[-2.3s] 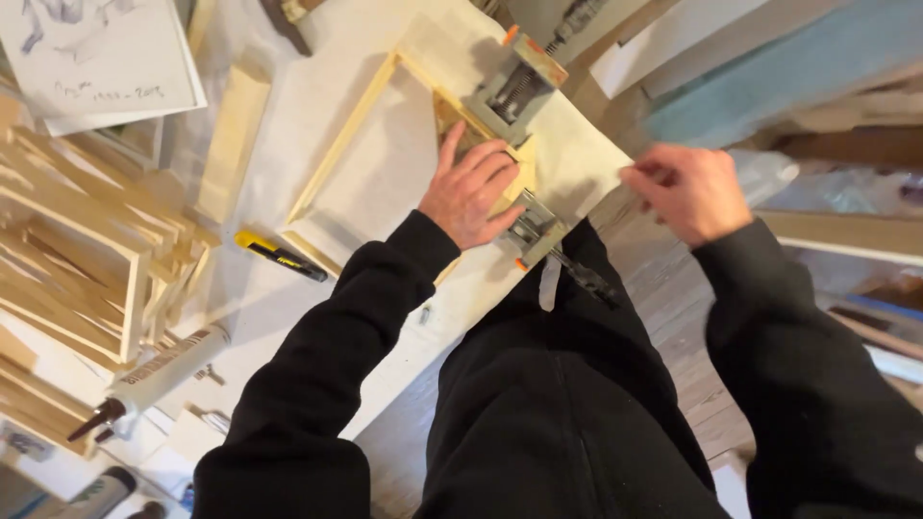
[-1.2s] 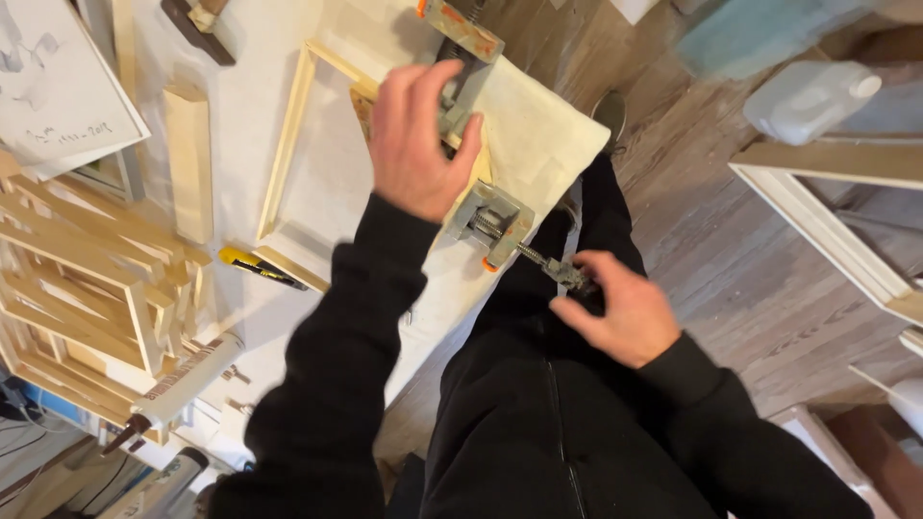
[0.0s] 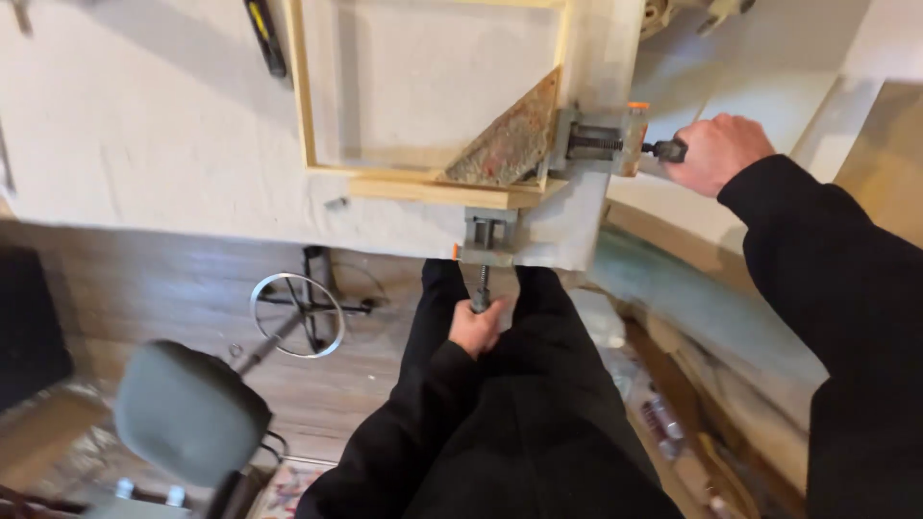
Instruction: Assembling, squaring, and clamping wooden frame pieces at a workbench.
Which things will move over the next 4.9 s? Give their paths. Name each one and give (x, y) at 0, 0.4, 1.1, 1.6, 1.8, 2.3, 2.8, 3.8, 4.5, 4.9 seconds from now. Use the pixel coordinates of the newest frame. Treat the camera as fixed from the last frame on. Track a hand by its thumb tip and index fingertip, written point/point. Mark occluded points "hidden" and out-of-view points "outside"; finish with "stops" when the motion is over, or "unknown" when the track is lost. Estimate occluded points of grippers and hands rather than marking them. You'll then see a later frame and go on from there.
black-handled clamp screw: (672, 150) (679, 148) (709, 127) stops
small strip of brad nails: (336, 203) (336, 203) (406, 295) (390, 356) (390, 363) (405, 360) (373, 311) (324, 235) stops
left hand: (512, 306)/(503, 324) (487, 288)/(467, 284) (398, 305)/(406, 286) (388, 359)/(402, 347) (392, 362)/(404, 353) (403, 354)/(418, 343) (339, 225)/(330, 224) (367, 405)/(339, 413) (409, 343)/(409, 326) (528, 316)/(522, 309)
right hand: (670, 165)/(691, 163) (660, 183)/(685, 152) (426, 336)/(408, 308) (400, 369)/(381, 356) (400, 376)/(378, 368) (410, 374)/(402, 366) (449, 327)/(449, 336) (423, 391)/(420, 391) (508, 345)/(509, 333) (554, 315)/(549, 303)

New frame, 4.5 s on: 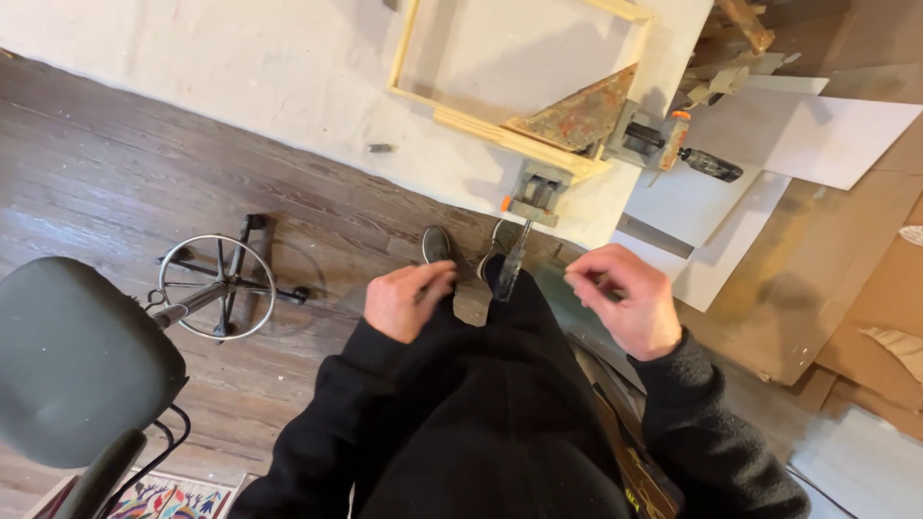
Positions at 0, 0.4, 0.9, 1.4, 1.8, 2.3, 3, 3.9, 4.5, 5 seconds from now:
wooden-handled hammer: (746, 22) (746, 22) (746, 22) (768, 45) (789, 66) (680, 113) (667, 121) (664, 228) (657, 225) (672, 221)
left hand: (444, 277)/(449, 261) (603, 255)/(604, 243) (645, 234)/(653, 220) (617, 172)/(625, 163) (622, 172)/(624, 161) (619, 168)/(620, 155) (619, 169)/(619, 157) (610, 176)/(617, 167) stops
right hand: (575, 279)/(577, 269) (625, 260)/(627, 244) (676, 224)/(671, 210) (749, 37)/(762, 30) (757, 79)/(766, 70) (643, 156)/(676, 141) (635, 160)/(665, 145) (680, 298)/(695, 255) (671, 294)/(689, 247) (685, 298)/(702, 253)

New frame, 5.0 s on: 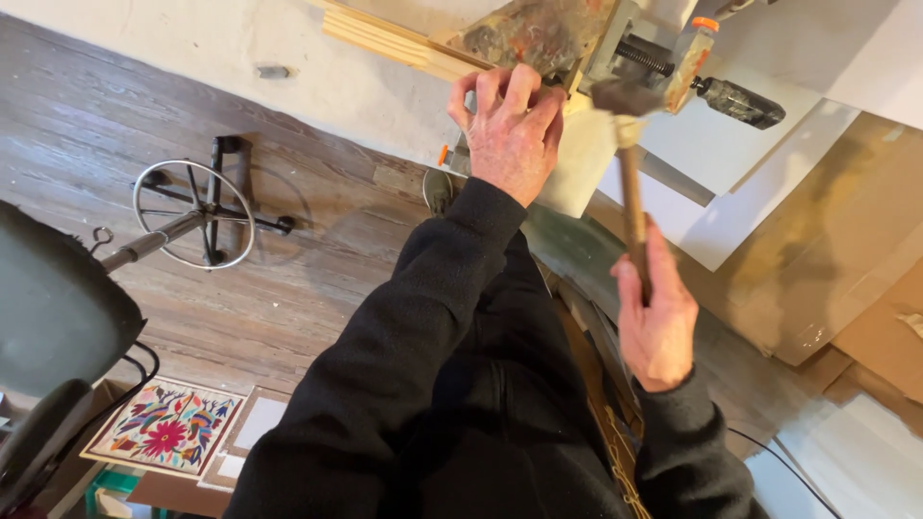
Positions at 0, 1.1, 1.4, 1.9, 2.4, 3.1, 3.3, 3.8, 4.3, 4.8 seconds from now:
wooden-handled hammer: (630, 173) (688, 217) (613, 190) (698, 192) (665, 190) (900, 20) outside outside stops
black-handled clamp screw: hidden hidden hidden hidden hidden (471, 257) (471, 257) (491, 240) (491, 254) (477, 260)
black-handled clamp screw: (741, 104) (741, 104) (741, 104) (741, 104) (741, 104) (741, 104) (741, 104) (737, 118) (732, 110) (750, 125)
left hand: (555, 111)/(558, 99) (553, 135)/(574, 13) (550, 119)/(580, 5) (549, 128)/(574, 8) (555, 122)/(571, 6) (436, 198)/(428, 192) (393, 265)/(395, 276) (517, 239)/(489, 258) (512, 260)/(483, 284) (480, 271)/(468, 258)
right hand: (629, 269)/(655, 217) (648, 313)/(651, 301) (611, 280)/(622, 273) (649, 293)/(652, 281) (633, 283)/(638, 278) (876, 127)/(888, 121) outside (708, 150)/(730, 156) (707, 131)/(736, 106) (757, 100)/(744, 145)

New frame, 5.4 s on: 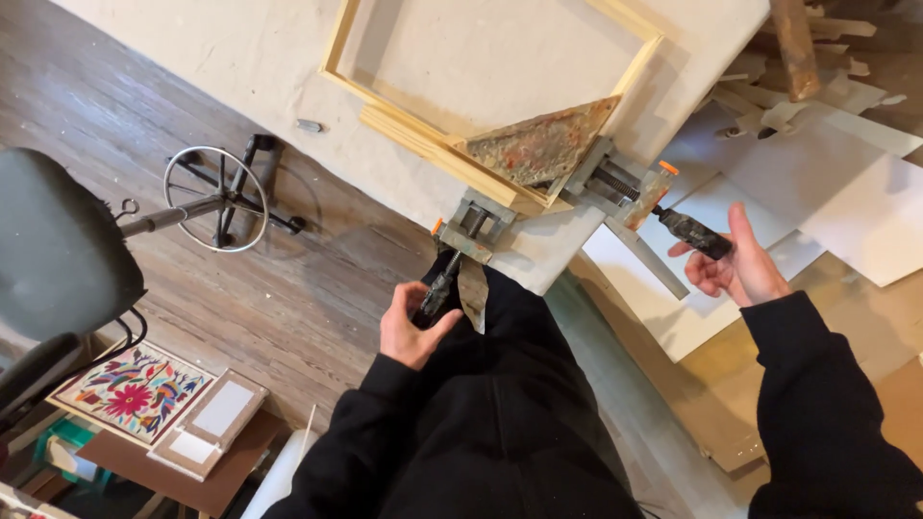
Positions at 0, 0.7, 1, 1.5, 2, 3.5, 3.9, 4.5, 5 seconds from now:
rectangular wooden frame: (490, 61) (490, 61) (490, 61) (490, 61) (514, 67) (481, 16) (478, 20) (470, 16) (470, 16)
paint-stained triangular plate: (545, 146) (545, 146) (545, 146) (556, 136) (471, 49) stops
black-handled clamp screw: (436, 297) (423, 283) stops
left hand: (453, 309)/(426, 290) (443, 267)/(406, 236) (478, 211)/(463, 144) (529, 192)/(506, 105) (439, 65)/outside outside outside outside outside
right hand: (715, 239)/(689, 250) (684, 251)/(723, 219) (701, 241)/(726, 222) (697, 225)/(713, 210) (656, 55)/(688, 24) (292, 70)/(323, 37) (297, 71)/(316, 38) (267, 106)/(253, 107) (310, 107)/(345, 76)

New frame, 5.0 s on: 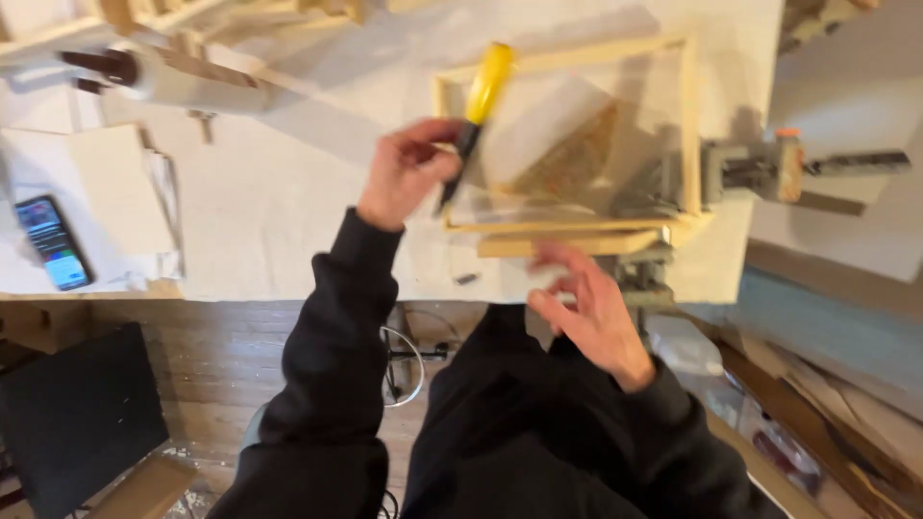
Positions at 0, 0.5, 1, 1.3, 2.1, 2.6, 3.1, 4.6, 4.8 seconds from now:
yellow and black utility knife: (475, 123) (807, 322) (758, 276) (763, 275) (766, 294) (756, 310) (711, 353) (340, 224) (340, 224)
left hand: (450, 164)/(458, 133) (642, 301)/(663, 268) (644, 306)/(656, 266) (643, 305)/(658, 266) (642, 305)/(655, 267) (641, 305)/(651, 269) (625, 347)/(620, 341) (442, 202)/(432, 179) (442, 207)/(431, 184)
right hand: (532, 295)/(528, 256) (722, 283)/(750, 274) (708, 244)/(728, 230) (707, 247)/(724, 235) (708, 259)/(720, 244) (707, 284)/(711, 268) (676, 342)/(674, 322) (685, 104)/(701, 72) (680, 118)/(690, 88)

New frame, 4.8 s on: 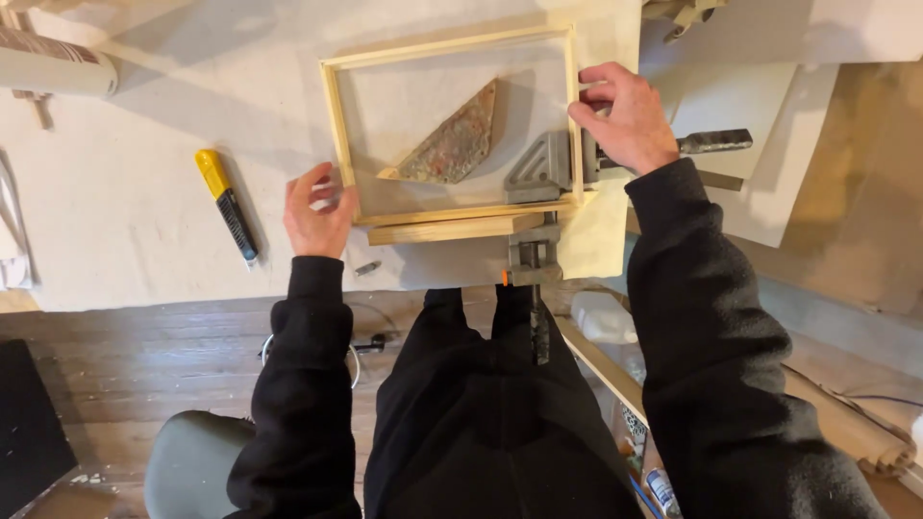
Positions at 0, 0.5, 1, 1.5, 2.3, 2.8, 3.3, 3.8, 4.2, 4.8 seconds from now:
paint-stained triangular plate: (453, 144) (453, 144) (491, 133) (561, 150) (545, 169) (536, 172) (534, 175) (538, 179) (538, 174) (547, 166)
loose wooden spacer strip: (456, 229) (456, 229) (456, 229) (456, 229) (468, 226) (465, 229) (465, 229) (495, 226) (500, 227) (515, 227)
left hand: (345, 189)/(333, 165) (363, 184)/(328, 147) (458, 133)/(474, 107) (527, 155)/(542, 116) (465, 246)/(469, 197) (446, 241)/(460, 207) (444, 243)/(458, 209) (484, 249)/(509, 222) (517, 247)/(546, 219) (528, 244)/(546, 224)
right hand: (576, 108)/(587, 78) (572, 95)/(588, 72) (571, 82)/(584, 54) (575, 69)/(580, 57) (548, 206)/(522, 158) (549, 216)/(508, 181) (550, 207)/(520, 172) (552, 204)/(528, 178) (549, 203)/(526, 174) (532, 349)/(541, 327)

